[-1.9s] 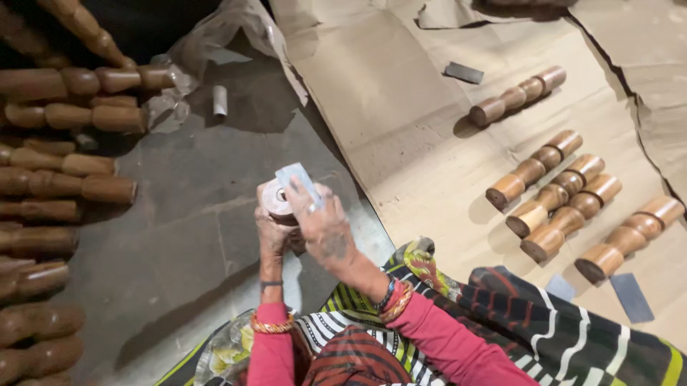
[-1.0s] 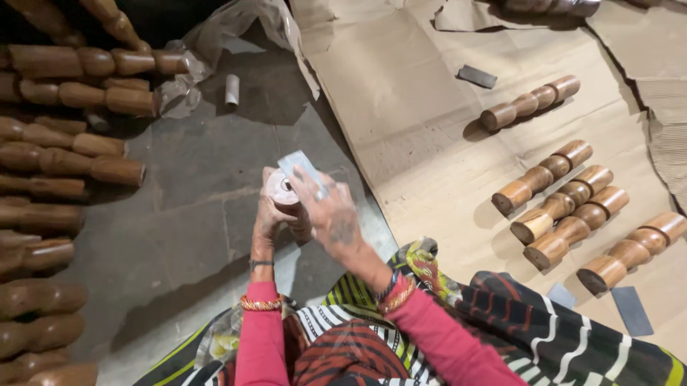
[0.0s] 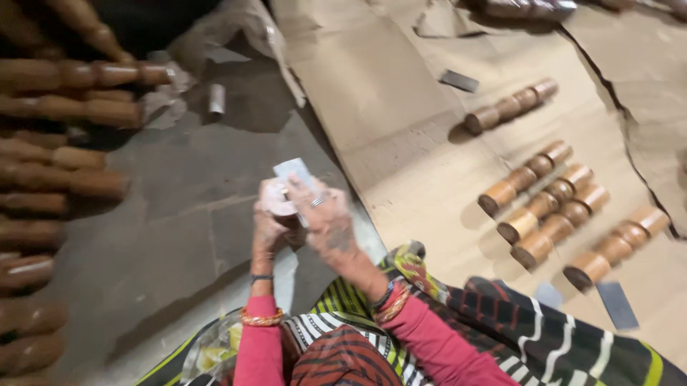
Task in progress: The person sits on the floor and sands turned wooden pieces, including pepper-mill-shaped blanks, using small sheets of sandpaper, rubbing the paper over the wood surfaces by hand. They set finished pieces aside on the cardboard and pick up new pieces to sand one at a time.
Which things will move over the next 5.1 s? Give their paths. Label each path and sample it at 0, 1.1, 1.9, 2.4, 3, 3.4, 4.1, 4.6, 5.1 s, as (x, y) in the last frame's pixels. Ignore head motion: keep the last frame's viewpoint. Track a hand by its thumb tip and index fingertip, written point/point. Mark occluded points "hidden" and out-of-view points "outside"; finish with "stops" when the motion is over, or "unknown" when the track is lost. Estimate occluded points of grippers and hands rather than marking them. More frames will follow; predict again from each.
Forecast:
turned wooden leg: (284, 212) (255, 215) (259, 220) (236, 212) (250, 209) (233, 204) (253, 201) (242, 192) (306, 178)
gray-blue sandpaper sheet: (297, 182) (268, 172) (274, 163) (279, 169) (275, 159) (269, 162) (270, 184) (271, 201) (371, 154)
left hand: (300, 209)/(285, 184) (266, 211)/(254, 185) (266, 203)/(249, 177) (246, 217)/(234, 199) (261, 201)/(244, 178) (240, 212)/(231, 191) (201, 216)/(217, 205) (234, 226)/(226, 210) (313, 198)/(302, 177)
right hand: (307, 212)/(288, 184) (277, 208)/(258, 177) (262, 207)/(263, 171) (270, 210)/(266, 179) (269, 204)/(257, 171) (271, 203)/(260, 173) (276, 206)/(286, 179) (248, 197)/(268, 176) (325, 182)/(351, 155)

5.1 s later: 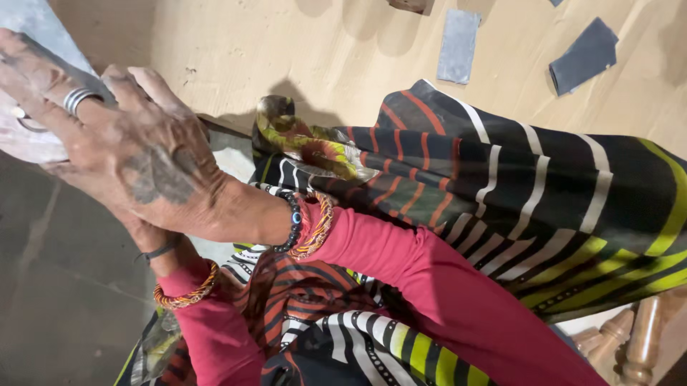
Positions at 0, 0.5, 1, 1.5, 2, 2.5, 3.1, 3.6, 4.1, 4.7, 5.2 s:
turned wooden leg: (75, 123) (73, 136) (81, 150) (122, 160) (108, 190) (118, 191) (113, 195) (112, 195) (110, 197) (120, 196) (119, 192)
gray-blue sandpaper sheet: (48, 45) outside (12, 104) (71, 119) (45, 212) (87, 169) (83, 172) (54, 199) outside (75, 192) (115, 141)
left hand: (115, 140)/(76, 122) (122, 165)/(78, 144) (133, 151)/(80, 126) (144, 188)/(49, 154) outside outside outside outside/(2, 249) (26, 246)/(25, 244) (13, 273)/(28, 254) (13, 270)/(29, 254)
right hand: (51, 159)/(15, 89) (72, 175)/outside (87, 167)/(9, 152) (113, 127)/(61, 106) (81, 263)/(49, 211) (83, 187)/(57, 170) (93, 173)/(60, 160) (79, 209)/(47, 196) (6, 289)/outside (98, 192)/(68, 189) (123, 138)/(122, 118)

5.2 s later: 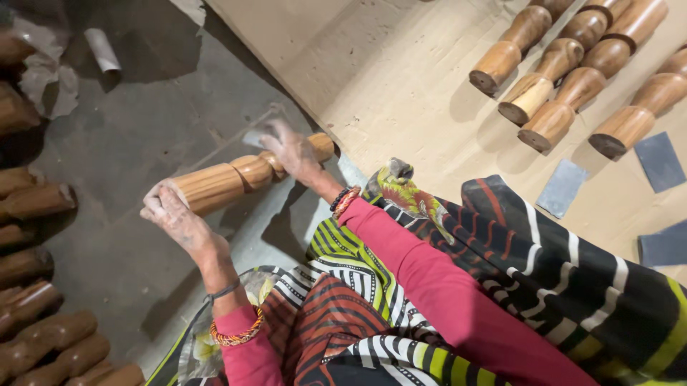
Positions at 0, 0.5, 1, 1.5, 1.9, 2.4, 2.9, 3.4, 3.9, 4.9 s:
turned wooden leg: (252, 174) (254, 172) (280, 178) (276, 190) (301, 191) (276, 145) (370, 72) (392, 103) (389, 116) (429, 116)
gray-blue sandpaper sheet: (260, 138) (254, 165) hidden hidden hidden hidden hidden hidden hidden hidden
left hand: (162, 192)/(173, 186) (167, 182)/(183, 179) (221, 186)/(225, 175) (221, 175)/(216, 174) (270, 196)/(267, 185) (170, 126)/(167, 118) (299, 7)/outside (385, 45)/(391, 48) (404, 73)/(406, 70) (427, 66)/(432, 76)
right hand: (268, 139)/(273, 126) (249, 174)/(251, 156) (246, 161)/(235, 158) (257, 212)/(254, 168) (305, 210)/(276, 190) (251, 177)/(232, 121) (338, 98)/(357, 25) (364, 120)/(387, 82) (360, 138)/(364, 106) (397, 141)/(404, 87)

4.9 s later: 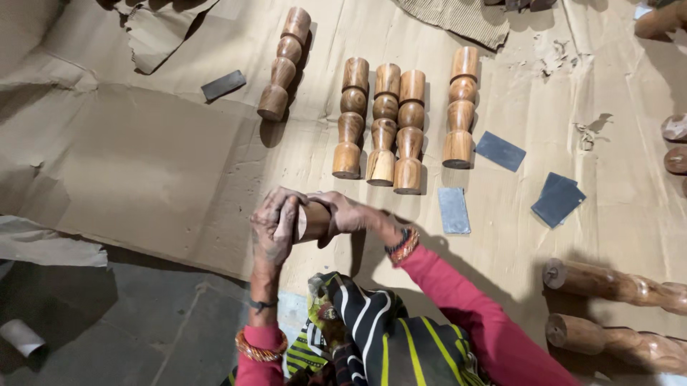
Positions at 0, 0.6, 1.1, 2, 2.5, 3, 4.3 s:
turned wooden leg: (324, 220) (330, 224) (331, 237) (300, 240) (315, 246) (299, 251) (319, 243)
left hand: (291, 197)/(301, 200) (308, 207)/(310, 207) (298, 215)/(305, 217) (258, 212)/(264, 208) (287, 222)/(282, 214) (298, 240)/(270, 232) (263, 234)/(261, 219)
right hand: (319, 248)/(298, 205) (328, 252)/(305, 221) (324, 267)/(320, 209) (293, 264)/(274, 227) (308, 263)/(286, 230) (319, 256)/(319, 232) (315, 265)/(313, 233)

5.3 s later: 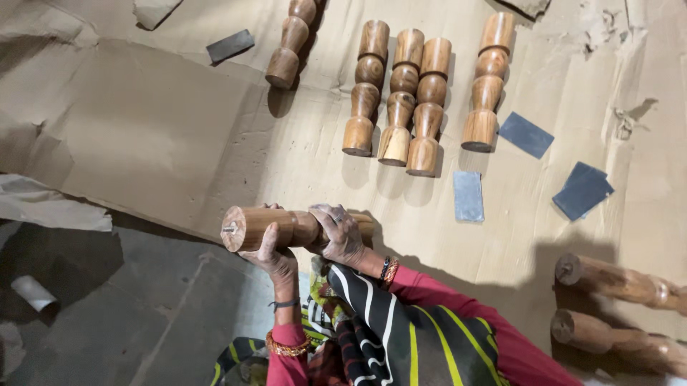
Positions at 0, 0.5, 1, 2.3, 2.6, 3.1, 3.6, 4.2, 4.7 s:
turned wooden leg: (301, 229) (300, 224) (303, 228) (284, 220) (272, 225) (279, 225) (264, 220) (274, 220) (295, 220)
left hand: (272, 225)/(246, 209) (293, 219)/(263, 214) (284, 229)/(285, 205) (286, 216)/(290, 211) (274, 229)/(282, 212) (295, 221)/(297, 218) (286, 231)/(281, 206) (298, 235)/(298, 218) (324, 226)/(311, 218)
right hand: (307, 242)/(312, 210) (342, 230)/(347, 208) (347, 256)/(344, 250) (335, 267)/(328, 223) (342, 279)/(319, 250) (348, 267)/(330, 228) (339, 268)/(315, 247) (342, 268)/(325, 242) (354, 254)/(339, 217)

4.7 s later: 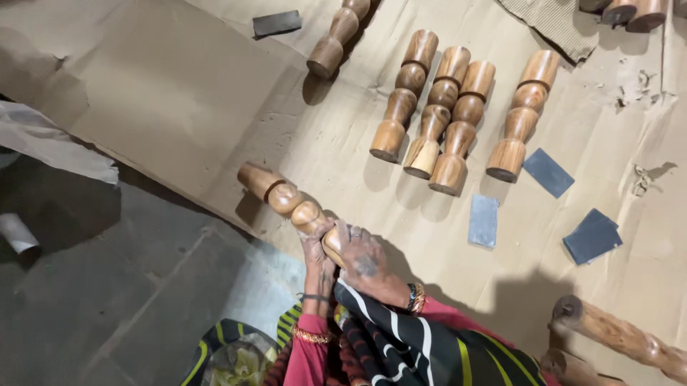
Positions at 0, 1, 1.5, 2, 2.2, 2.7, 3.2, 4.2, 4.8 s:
turned wooden leg: (301, 211) (308, 239) (292, 223) (322, 219) (321, 221) (322, 232) (318, 234) (319, 229) (344, 231)
gray-blue sandpaper sheet: hidden (334, 232) (278, 225) hidden hidden hidden (341, 222) (369, 221) (353, 198)
left hand: (328, 223)/(315, 212) (307, 275)/(300, 246) (260, 252)/(247, 251) (308, 247)/(296, 228) (293, 235)/(277, 228) (315, 253)/(308, 233) (263, 235)/(258, 234) (257, 228)/(251, 228) (328, 244)/(314, 226)
right hand: (354, 257)/(347, 217) (349, 251)/(329, 218) (281, 240)/(270, 220) (295, 248)/(288, 221) (293, 244)/(298, 213) (321, 255)/(315, 234) (317, 240)/(327, 209) (368, 219)/(378, 204) (347, 204)/(343, 178)

